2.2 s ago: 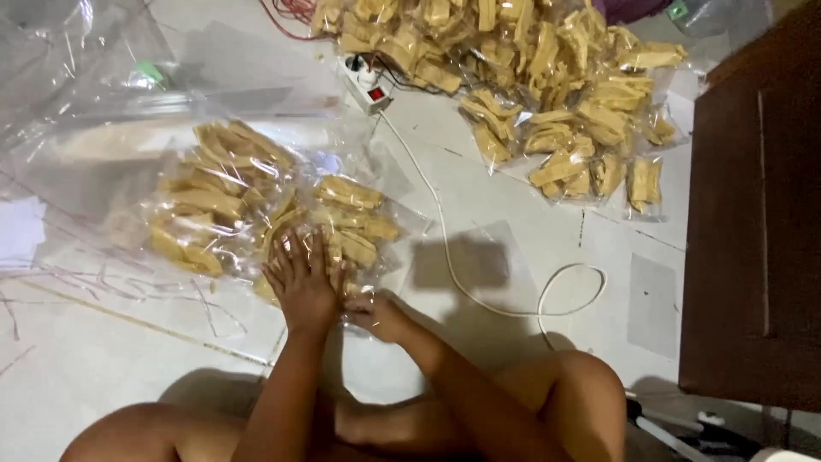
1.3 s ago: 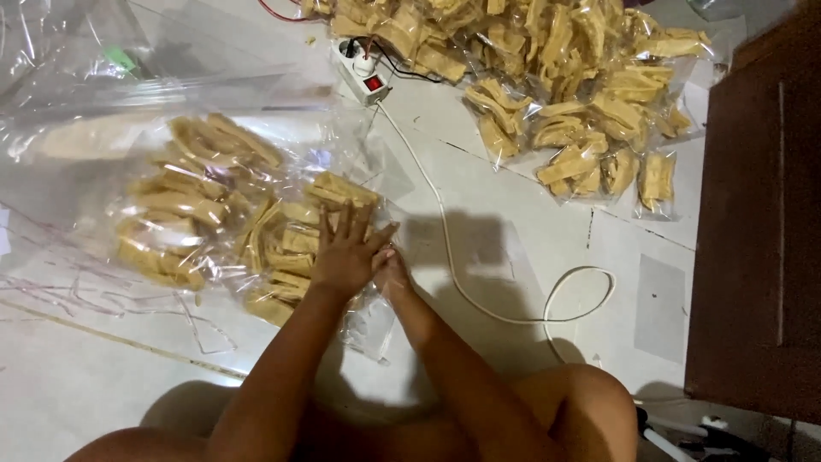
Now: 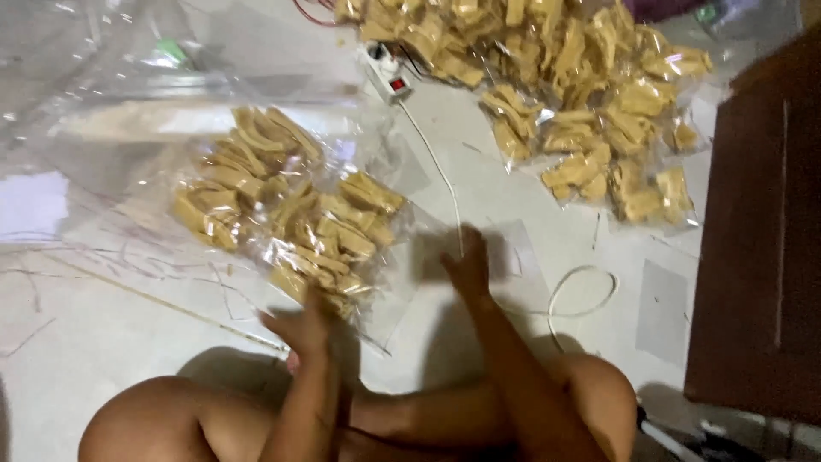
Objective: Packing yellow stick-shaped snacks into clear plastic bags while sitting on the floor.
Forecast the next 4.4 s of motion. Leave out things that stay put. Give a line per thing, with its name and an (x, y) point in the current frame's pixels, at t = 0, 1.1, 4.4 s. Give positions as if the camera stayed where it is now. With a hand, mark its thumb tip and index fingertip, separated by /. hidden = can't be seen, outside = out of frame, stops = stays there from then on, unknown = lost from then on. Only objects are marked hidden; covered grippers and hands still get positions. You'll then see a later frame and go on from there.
large clear bag filled with snack packets: (289, 216) (395, 273) hidden
left hand: (316, 279)/(259, 312) (306, 336)/(268, 289) (28, 450)/(11, 406)
right hand: (449, 252)/(458, 240) (524, 159)/(525, 167) (504, 295)/(497, 282)

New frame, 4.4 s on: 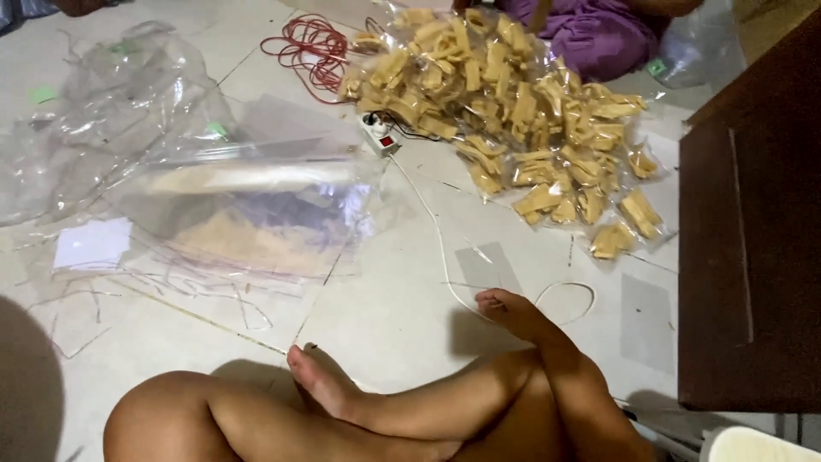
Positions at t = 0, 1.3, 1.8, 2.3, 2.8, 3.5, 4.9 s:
large clear plastic bag: (244, 212) (248, 188) (386, 215) (413, 224) (400, 240) (431, 136) (328, 252)
left hand: (73, 452)/(64, 414) (244, 123)/(248, 128) (337, 158)/(348, 153) (358, 207)/(385, 209) (323, 226)/(375, 244) (338, 211)/(319, 181) (337, 313)/(334, 299)
right hand: (481, 310)/(476, 300) (487, 314)/(481, 302) (470, 287)/(459, 283) (489, 266)/(494, 253) (483, 266)/(488, 259) (542, 161)/(571, 120) (420, 300)/(416, 288)

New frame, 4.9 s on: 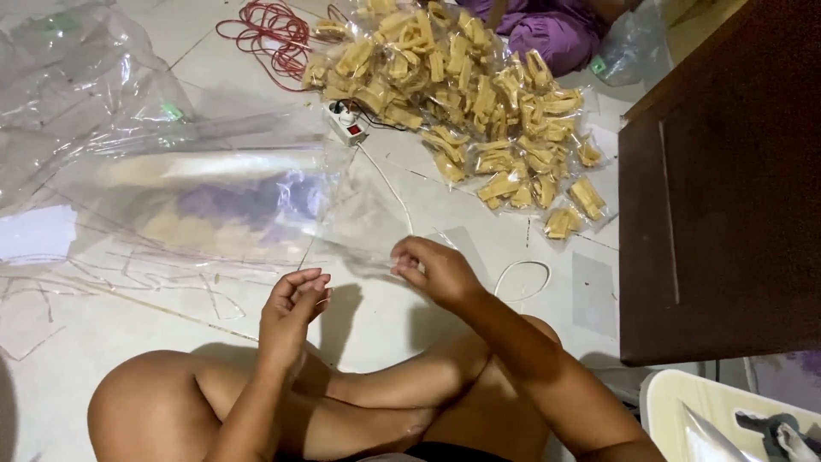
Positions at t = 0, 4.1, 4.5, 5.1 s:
large clear plastic bag: (314, 225) hidden hidden (390, 267)
small packet of yellow snack sticks: (586, 198) (561, 227) (487, 219) (432, 244)
small packet of yellow snack sticks: (562, 222) (547, 234) (476, 230) (398, 296)
right hand: (402, 272)/(398, 260) (545, 237)/(549, 243) (470, 257)/(483, 234) (411, 338)/(408, 285)

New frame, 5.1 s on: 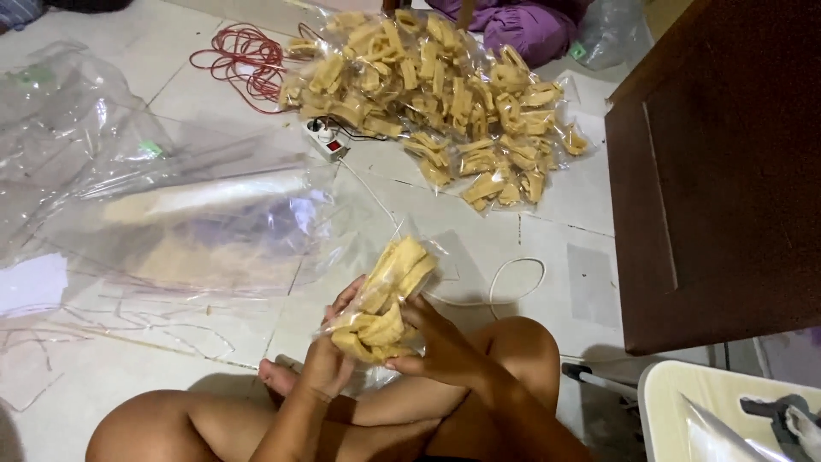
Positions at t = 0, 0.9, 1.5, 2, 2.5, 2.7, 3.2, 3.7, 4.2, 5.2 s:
large clear plastic bag: (359, 302) (355, 326) (355, 326) (355, 326) (355, 326) (355, 326) (355, 326) (329, 309) (340, 286) (360, 268)
small packet of yellow snack sticks: (400, 272) (418, 273) (415, 226) (402, 250) (380, 292) (370, 305) (409, 273) (473, 232) (468, 245) (414, 293)
small packet of yellow snack sticks: (369, 331) (357, 305) (364, 278) (374, 300) (346, 301) (342, 304) (401, 288) (452, 247) (441, 257) (404, 294)
left hand: (327, 304)/(365, 283) (300, 309)/(339, 296) (342, 320)/(337, 291) (351, 339)/(345, 284) (310, 300)/(329, 272) (371, 325)/(330, 278) (361, 292)/(348, 269) (367, 344)/(362, 340) (361, 312)/(361, 315) (357, 280)/(360, 278)
right hand: (394, 368)/(387, 312) (436, 301)/(419, 275) (429, 236)/(422, 236) (411, 279)/(404, 250) (362, 339)/(376, 286) (363, 356)/(377, 284) (397, 296)/(407, 257) (470, 238)/(456, 236) (457, 249)/(450, 251) (410, 313)/(416, 272)

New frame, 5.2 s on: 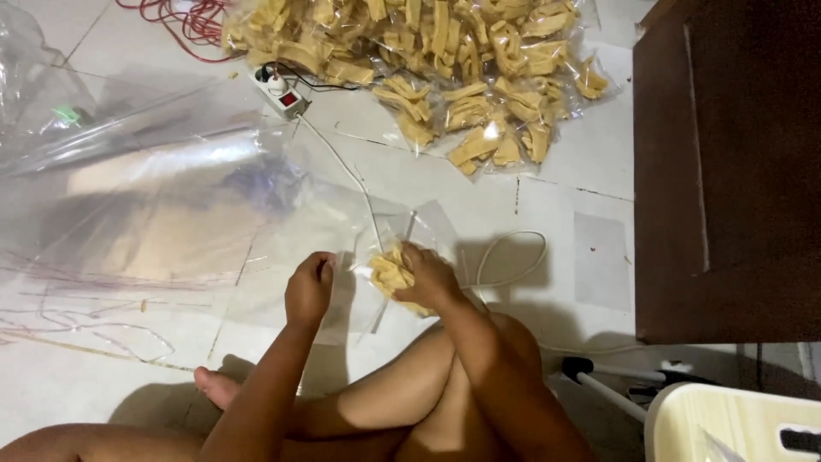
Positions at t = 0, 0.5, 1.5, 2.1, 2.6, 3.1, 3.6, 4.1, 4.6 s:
large clear plastic bag: (314, 263) (317, 237) (225, 282) (256, 283) (247, 278) (239, 264) (257, 258) (267, 271) (295, 276)
small packet of yellow snack sticks: (400, 273) (391, 281) (309, 276) (317, 252) (298, 254) (306, 253) (294, 226) (290, 236) (290, 232)
small packet of yellow snack sticks: (389, 276) (361, 279) (298, 285) (310, 285) (285, 275) (298, 270) (295, 260) (291, 271) (298, 273)
left hand: (328, 266)/(333, 262) (377, 266)/(380, 255) (287, 298)/(297, 305) (290, 297)/(312, 302) (290, 299)/(306, 293) (270, 299)/(262, 291) (261, 306)/(291, 306) (291, 294)/(282, 289) (302, 323)/(314, 317)
right hand: (395, 297)/(402, 248) (395, 293)/(397, 247) (331, 325)/(332, 275) (347, 293)/(351, 264) (344, 293)/(348, 264) (370, 289)/(354, 262) (341, 288)/(330, 256) (340, 274)/(343, 244) (341, 268)/(334, 257)

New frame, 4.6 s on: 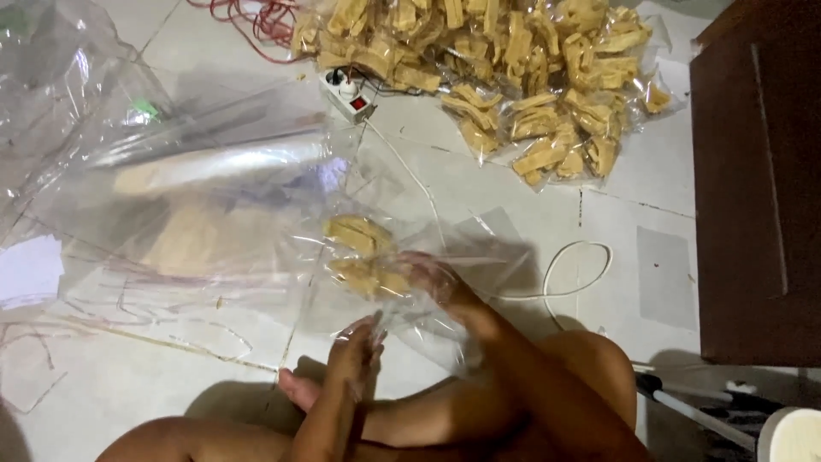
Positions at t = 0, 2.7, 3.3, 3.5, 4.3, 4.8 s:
large clear plastic bag: (391, 282) (391, 286) (371, 268) (378, 272) (387, 260) (393, 271)
small packet of yellow snack sticks: (358, 235) (356, 236) (336, 227) (332, 224) (370, 203) (369, 213)
small packet of yellow snack sticks: (363, 276) (368, 268) (329, 246) (336, 250) (355, 246) (349, 251)
left hand: (367, 326)/(376, 321) (357, 275)/(331, 243) (387, 291)/(366, 266) (405, 324)/(401, 354) (392, 318)/(393, 320) (358, 278)/(349, 281)
right hand: (407, 274)/(397, 262) (415, 278)/(407, 264) (374, 274)/(367, 254) (379, 261)/(374, 248) (394, 241)/(391, 235) (377, 288)/(392, 248)

